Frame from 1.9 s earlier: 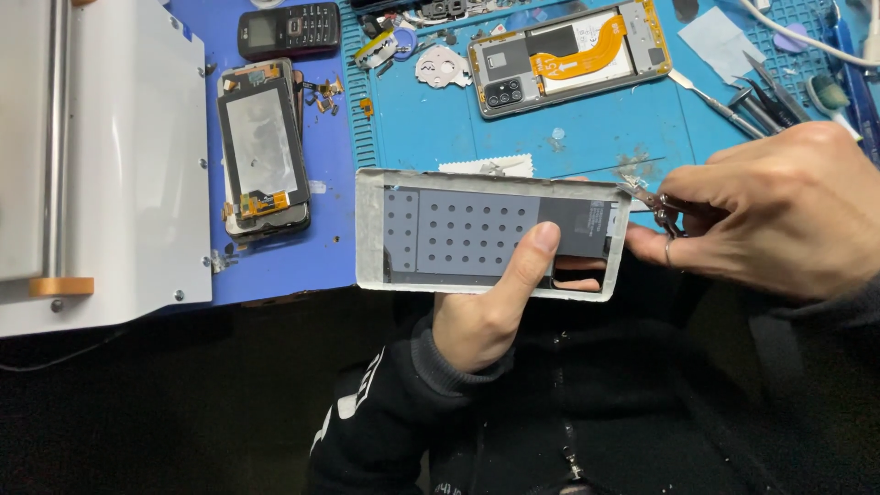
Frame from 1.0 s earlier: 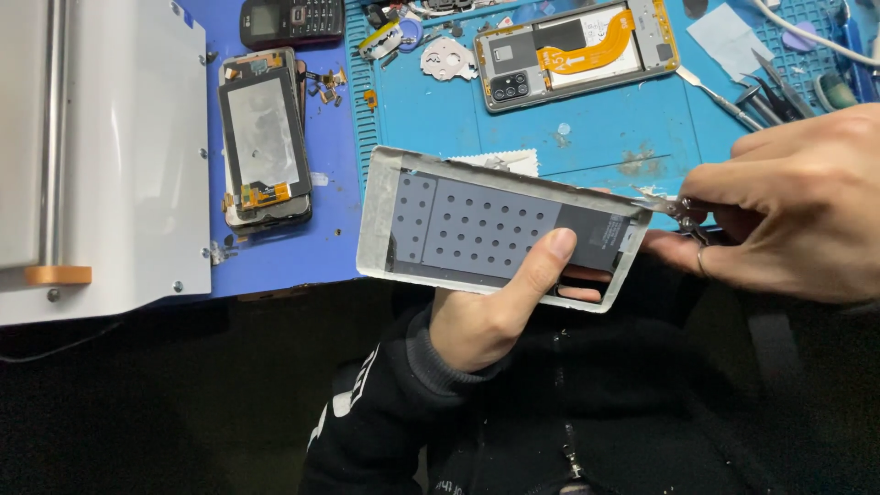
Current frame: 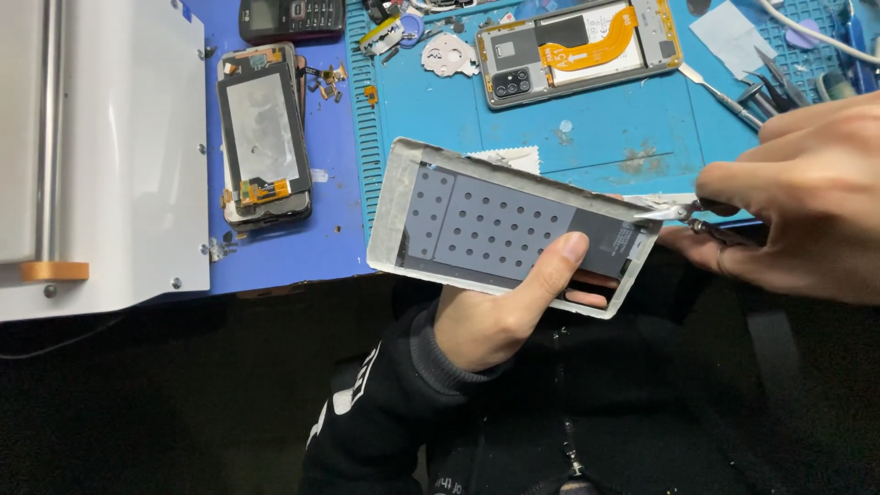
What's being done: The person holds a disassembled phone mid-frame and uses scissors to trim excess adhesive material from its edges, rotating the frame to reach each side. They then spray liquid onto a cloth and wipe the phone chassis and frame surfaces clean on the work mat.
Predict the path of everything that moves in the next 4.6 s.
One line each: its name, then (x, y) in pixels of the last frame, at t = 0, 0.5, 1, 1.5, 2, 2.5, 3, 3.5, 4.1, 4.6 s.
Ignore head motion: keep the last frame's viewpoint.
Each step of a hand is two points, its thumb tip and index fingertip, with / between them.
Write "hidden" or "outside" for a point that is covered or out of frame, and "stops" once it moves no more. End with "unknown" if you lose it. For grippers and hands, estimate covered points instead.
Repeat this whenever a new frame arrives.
white phone back cover: (513, 227) (510, 227) (516, 230) (520, 233) (525, 235) (532, 236) stops
small metal scissors: (687, 213) (689, 208) (691, 206) (692, 201) (683, 199) (678, 198) (672, 194) (667, 195) (670, 196) (741, 112)
left hand: (574, 247)/(590, 228) (576, 245)/(599, 229) (578, 246)/(601, 231) (585, 251)/(610, 222) (592, 255)/(614, 237) (599, 262)/(618, 244) (602, 262)/(620, 246) (599, 259)/(623, 247) (606, 262)/(625, 246) (586, 251)/(622, 216)
right hand: (678, 241)/(697, 202) (693, 245)/(726, 215) (695, 232)/(721, 209) (702, 229)/(739, 207) (698, 236)/(725, 201) (698, 233)/(727, 201) (708, 225)/(718, 192) (712, 226)/(718, 193) (710, 226)/(713, 188) (698, 169)/(705, 101)

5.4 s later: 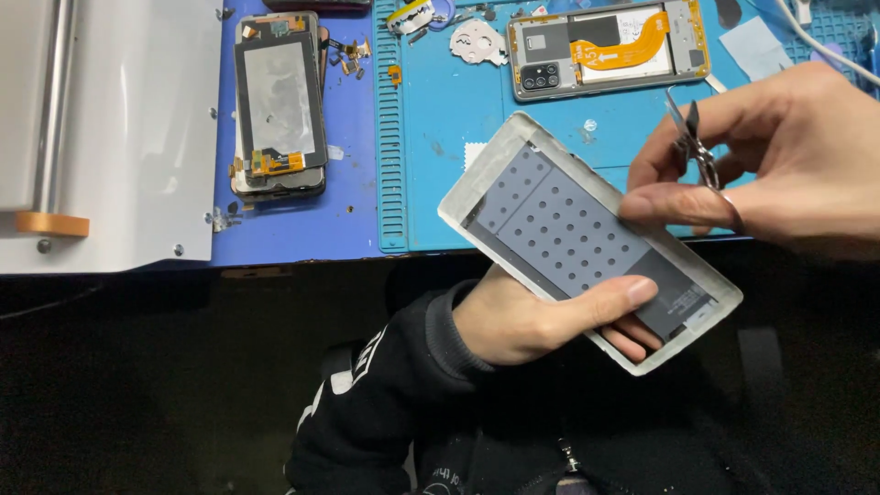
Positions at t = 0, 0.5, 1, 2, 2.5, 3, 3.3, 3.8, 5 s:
white phone back cover: (588, 243) (588, 247) (502, 188) (546, 153) stops
small metal scissors: (697, 151) (702, 139) (706, 129) (695, 209) (741, 201) (801, 120) outside outside outside
left hand: (643, 294)/(662, 283) (631, 295)/(653, 274) (569, 202)/(589, 181) (610, 262)/(624, 264) (553, 235)/(571, 233) (582, 259)/(584, 243) (579, 254)/(587, 250) (598, 286)/(593, 269) (656, 348)/(593, 332)
right hand: (636, 215)/(642, 200) (609, 7)/(612, 25) (639, 163)/(640, 168) (670, 245)/(664, 208) (742, 216)/(737, 136) (754, 180)/(756, 79) (860, 78)/(864, 0) outside (702, 314)/(700, 324)

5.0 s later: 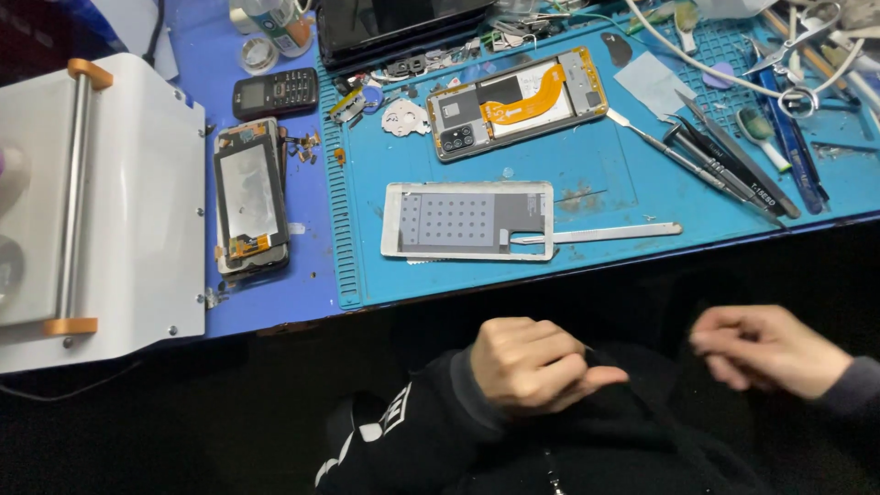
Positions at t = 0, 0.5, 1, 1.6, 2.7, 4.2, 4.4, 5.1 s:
white phone back cover: (467, 221) (485, 225) (423, 175) (535, 249) (450, 169) (543, 125) (521, 146) (639, 134)
left hand: (616, 385)/(556, 374) (502, 270)/(482, 185) (388, 182)/(401, 173) (474, 223)/(514, 222) (459, 234)/(469, 226) (507, 283)/(523, 254) (523, 278)/(538, 279) (430, 286)/(425, 263)

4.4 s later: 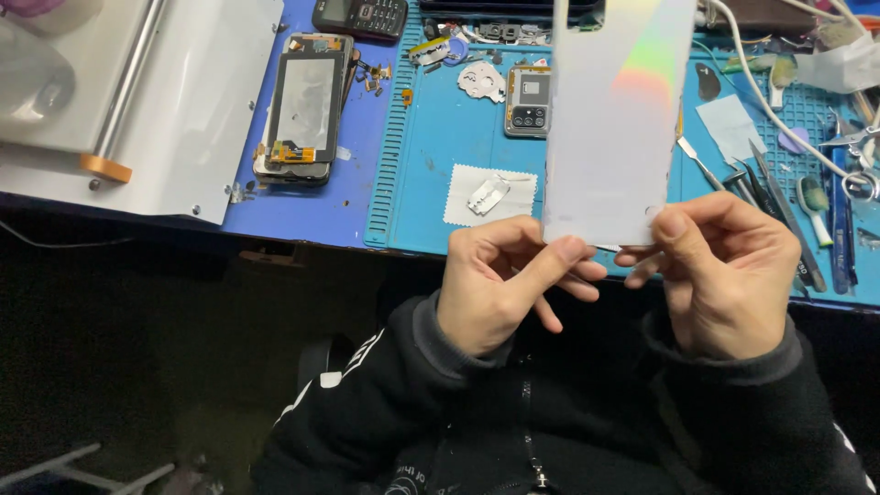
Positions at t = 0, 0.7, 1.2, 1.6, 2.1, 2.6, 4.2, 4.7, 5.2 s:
white phone back cover: (616, 115) (713, 150) (680, 157) (672, 157) (678, 155) (674, 158) (674, 159) (432, 136) (347, 174)
small white wipe with serrated edges: (491, 197) (491, 197) (497, 204) (440, 174) (445, 143) (449, 156) (452, 119) stops
razor blade: (488, 195) (488, 195) (490, 189) (447, 155) (455, 140) (453, 138) (488, 97) stops
silver scalpel: (609, 247) (609, 247) (609, 247) (609, 247) (609, 247) (609, 247) (609, 247) (609, 247) (632, 255)
left hand: (572, 249)/(582, 256) (474, 232)/(475, 209) (488, 210)/(466, 178) (435, 164)/(428, 149) (432, 112)/(453, 70) (459, 164)/(450, 109) (459, 57)/(437, 32) (445, 201)/(452, 178) (472, 183)/(462, 104)
right hand: (667, 214)/(660, 224) (784, 236)/(773, 243) (748, 236)/(735, 244) (746, 241)/(735, 246) (756, 239)/(745, 246) (751, 237)/(740, 242) (771, 235)/(759, 243) (470, 279)/(476, 250) (688, 285)/(663, 247)

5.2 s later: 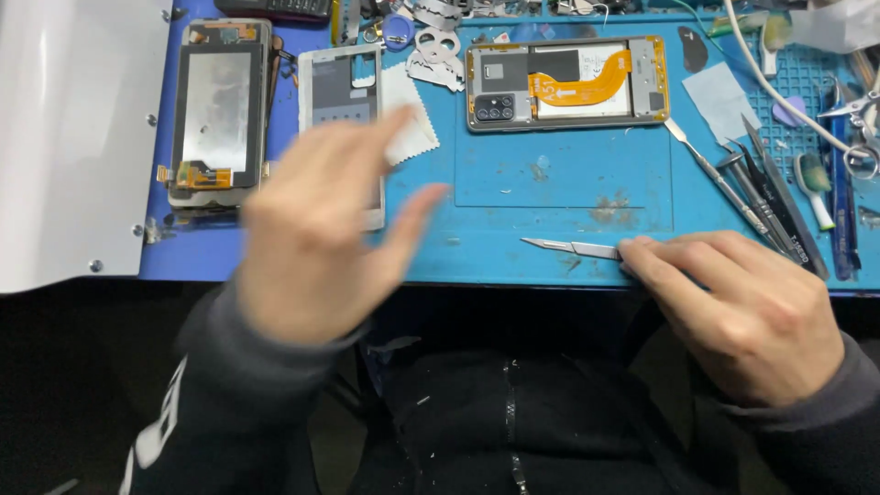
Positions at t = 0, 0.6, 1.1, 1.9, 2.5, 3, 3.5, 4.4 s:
phone chassis with orange flex cable: (567, 84) (566, 108) (480, 160) (455, 263) (455, 263) (455, 263) (455, 263) (462, 439)
silver scalpel: (600, 250) (695, 225) (664, 200) (704, 242) stops
dirty beige rag: hidden hidden hidden outside (857, 226) outside (776, 391) (566, 281)
left hand: (415, 188)/(387, 99) (510, 139)/(541, 78) (437, 191)/(472, 103) (430, 317)/(446, 273) (385, 351)/(399, 310) outside/(644, 382) outside/(634, 420) (446, 451)/(491, 427)
right hand: (659, 285)/(632, 245) (708, 262)/(720, 240) (699, 241)/(704, 218) outside unknown

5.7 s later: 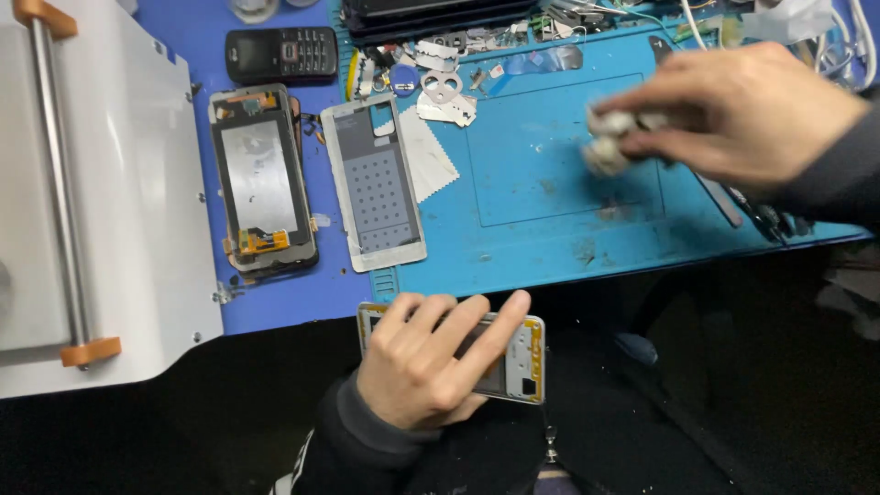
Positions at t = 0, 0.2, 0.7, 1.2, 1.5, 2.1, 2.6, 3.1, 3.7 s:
phone chassis with orange flex cable: (454, 352) (454, 352) (483, 276) (509, 216) (515, 224) (483, 256) stops
dirty beige rag: (616, 139) (825, 455) (821, 455) (775, 391) (879, 192) (743, 93) (573, 324) (428, 380) (464, 388)
left hand: (473, 379)/(515, 290) (494, 375)/(532, 287) (523, 310)/(561, 202) (537, 273)/(574, 166) (572, 277)/(587, 163) (563, 298)/(575, 201) (494, 440)/(479, 339) (368, 456)/(375, 411) (380, 413)/(391, 400)
right hand: (640, 163)/(606, 129) (766, 358)/(740, 373) (727, 321)/(680, 312) (853, 417)/(773, 416) (858, 217)/(837, 156) (746, 124)/(767, 67) (609, 343)/(628, 321) (479, 395)/(460, 342) (501, 374)/(504, 372)

